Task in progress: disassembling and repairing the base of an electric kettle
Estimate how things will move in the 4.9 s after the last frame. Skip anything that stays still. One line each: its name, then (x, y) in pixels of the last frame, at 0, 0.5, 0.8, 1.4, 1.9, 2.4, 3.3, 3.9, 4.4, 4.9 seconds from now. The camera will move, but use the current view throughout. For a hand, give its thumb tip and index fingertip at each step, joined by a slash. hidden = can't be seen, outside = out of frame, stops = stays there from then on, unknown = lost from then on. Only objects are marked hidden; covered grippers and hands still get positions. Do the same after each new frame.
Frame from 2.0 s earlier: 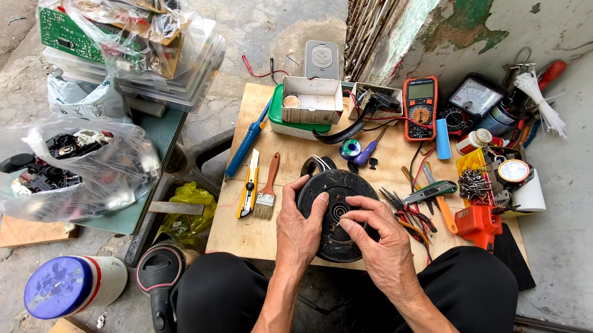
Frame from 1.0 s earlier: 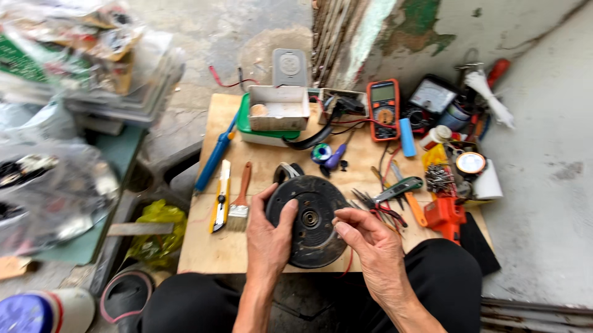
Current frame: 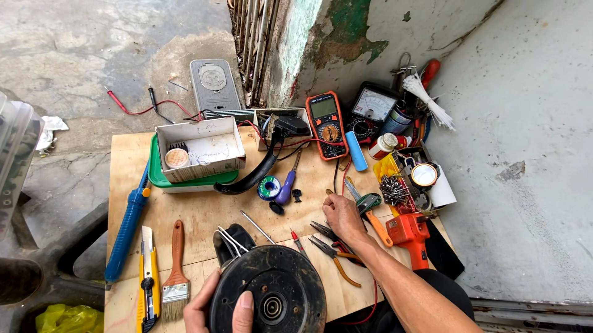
electric kettle with round black base: (270, 298) (270, 291) (271, 291) (271, 289) stops
right hand: (327, 208)/(327, 212) (321, 206)/(324, 210) (344, 190)/(336, 189) (408, 182)/(397, 185) (404, 173)/(395, 176) (403, 170)/(398, 167) (400, 183)/(385, 182) (393, 177)/(381, 176) (393, 168)/(389, 167) (397, 167)/(389, 167)

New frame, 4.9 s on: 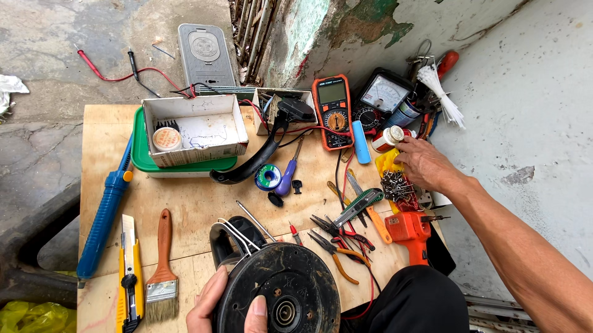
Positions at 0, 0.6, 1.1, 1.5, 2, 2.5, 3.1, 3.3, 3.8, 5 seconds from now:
electric kettle with round black base: (282, 297) (281, 297) (281, 296) (282, 296) (283, 296) (282, 303) outside outside outside outside
small metal screw: hidden hidden hidden hidden hidden hidden (458, 254) (486, 300) (467, 300) hidden
left hand: (260, 298)/(219, 275) (260, 298)/(220, 277) (260, 297)/(220, 275) (259, 297)/(222, 275) (260, 297)/(222, 275) (260, 300)/(220, 276) (264, 327)/(224, 294) (265, 332)/(225, 298) outside/(226, 303) outside/(228, 320)
right hand: (404, 164)/(394, 162) (394, 175)/(387, 173) (386, 171)/(392, 172) (391, 174)/(388, 168) (392, 173)/(388, 162) (400, 161)/(401, 168) (469, 264)/(462, 255) (494, 308)/(485, 290) (478, 311)/(461, 290) outside

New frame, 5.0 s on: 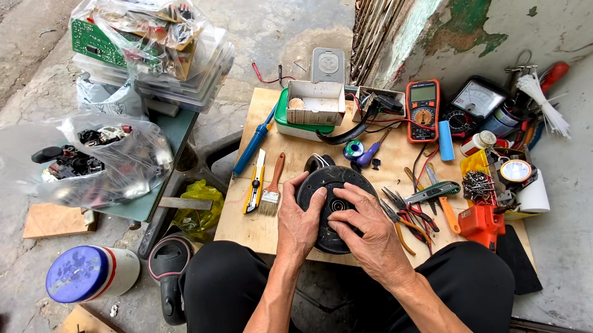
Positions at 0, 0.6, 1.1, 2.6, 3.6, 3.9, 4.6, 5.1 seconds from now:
right hand: (331, 222)/(329, 219) (333, 225)/(328, 215) (333, 219)/(331, 215) (331, 219)/(335, 220) (332, 217)/(334, 217) (332, 220)/(332, 215) (335, 218)/(336, 218) (408, 196)/(405, 191)

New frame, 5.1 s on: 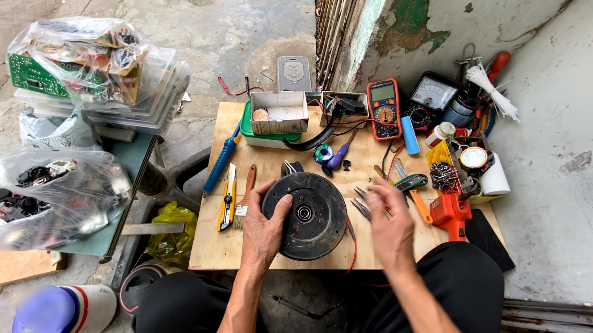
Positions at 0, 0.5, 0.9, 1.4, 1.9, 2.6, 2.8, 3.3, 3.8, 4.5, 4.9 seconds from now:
electric kettle with round black base: (304, 216) (308, 208) (303, 177) (303, 177) (306, 173) (303, 179) (302, 181) stops
purple-handled screwdriver: (343, 150) (343, 150) (343, 150) (344, 145) (356, 154) (407, 140) (379, 137) (331, 142) (330, 143) stops
left hand: (291, 197)/(274, 181) (291, 194)/(277, 182) (288, 162)/(277, 152) (289, 160)/(276, 150) (290, 157)/(280, 146) (286, 163)/(276, 149) (284, 165)/(275, 151) (284, 166)/(271, 150) stops
right hand: (370, 195)/(367, 191) (352, 212)/(330, 216) (346, 185)/(340, 186) (351, 159)/(334, 156) (348, 159)/(327, 151) (412, 126)/(436, 115) (376, 127)/(403, 111) (328, 130)/(345, 115) (328, 132)/(345, 118) stops

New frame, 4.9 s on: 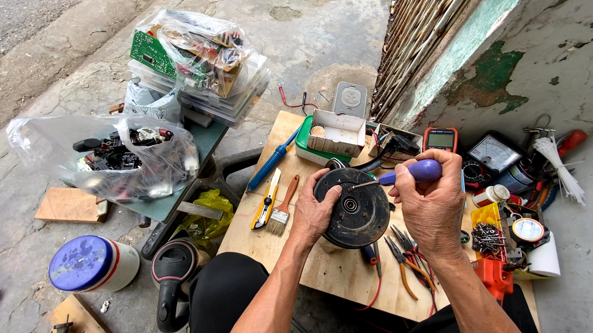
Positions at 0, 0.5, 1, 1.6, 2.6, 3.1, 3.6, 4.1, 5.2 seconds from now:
electric kettle with round black base: (350, 206) (350, 206) (350, 206) (351, 205) (354, 204) (360, 205) stops
purple-handled screwdriver: (397, 177) (394, 178) (387, 174) (370, 168) (373, 169) (385, 170) (404, 165) (392, 162) (391, 164)
right hand: (402, 166)/(420, 157) (401, 166)/(418, 158) (390, 166)/(409, 156) (365, 149)/(377, 144) (364, 157)/(371, 145) (375, 148)/(385, 149) (371, 176)/(370, 169) (361, 176)/(363, 177) (361, 181)/(364, 179)

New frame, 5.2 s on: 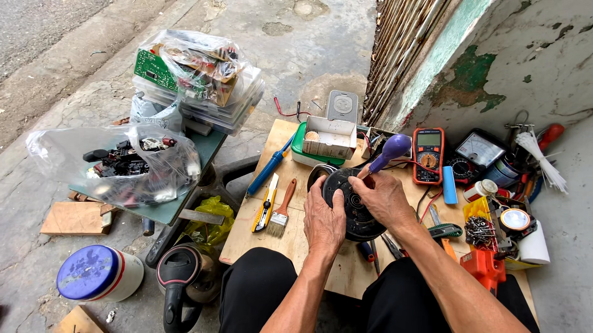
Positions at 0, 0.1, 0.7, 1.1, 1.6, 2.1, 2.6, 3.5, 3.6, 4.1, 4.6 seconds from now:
electric kettle with round black base: (357, 204) (356, 204) (355, 204) (350, 209) (345, 214) (342, 214) (352, 212) (360, 206) stops
purple-handled screwdriver: (379, 163) (379, 160) (385, 163) (384, 162) (389, 154) (390, 157) (378, 162) (387, 176) (386, 180) (380, 171) (372, 165)
left hand: (338, 192)/(325, 178) (338, 192)/(326, 177) (366, 176)/(356, 150) (403, 170)/(389, 162) (412, 165)/(406, 140) (416, 162)/(421, 136) (376, 175)/(378, 170) (337, 185)/(334, 160) (335, 186)/(335, 169) stops
right hand: (353, 180)/(356, 178) (353, 184)/(354, 180) (352, 179)/(358, 182) (358, 191)/(361, 193) (359, 190)/(359, 190) (358, 190)/(360, 194) (356, 189)/(356, 190) (376, 172)/(392, 164) (399, 188)/(391, 178) (387, 181)/(379, 164) (391, 166)/(377, 160)

